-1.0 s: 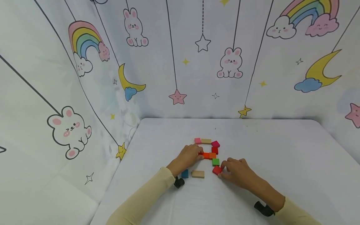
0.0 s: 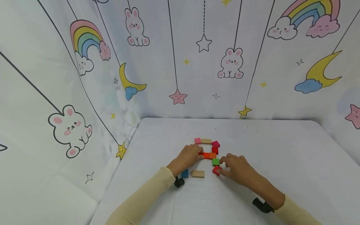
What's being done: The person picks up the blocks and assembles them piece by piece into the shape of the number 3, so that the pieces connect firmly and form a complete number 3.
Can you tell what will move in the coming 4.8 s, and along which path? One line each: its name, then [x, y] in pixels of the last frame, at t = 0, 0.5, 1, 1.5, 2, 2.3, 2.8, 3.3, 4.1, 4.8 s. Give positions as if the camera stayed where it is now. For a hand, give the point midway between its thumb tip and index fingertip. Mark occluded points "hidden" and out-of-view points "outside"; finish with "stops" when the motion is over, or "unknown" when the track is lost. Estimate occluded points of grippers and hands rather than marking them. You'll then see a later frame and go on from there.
natural wood rectangular block: [198, 174] [198, 174] [198, 174] [199, 174] [202, 173] [203, 172] stops
right hand: [221, 172] [210, 173] [204, 176] [204, 178] [208, 177] [210, 177] [212, 177] [212, 177] [212, 176] [207, 173]

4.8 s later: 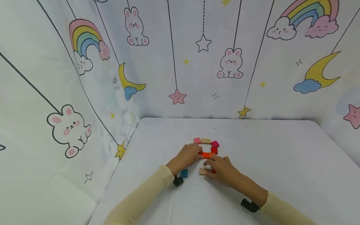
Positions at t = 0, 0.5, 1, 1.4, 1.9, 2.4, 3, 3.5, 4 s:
blue cube block: [184, 173] [184, 173] [184, 173] [185, 173] [186, 172] [191, 171] [193, 170] stops
right hand: [206, 173] [192, 175] [188, 176] [188, 177] [190, 176] [194, 175] [197, 174] stops

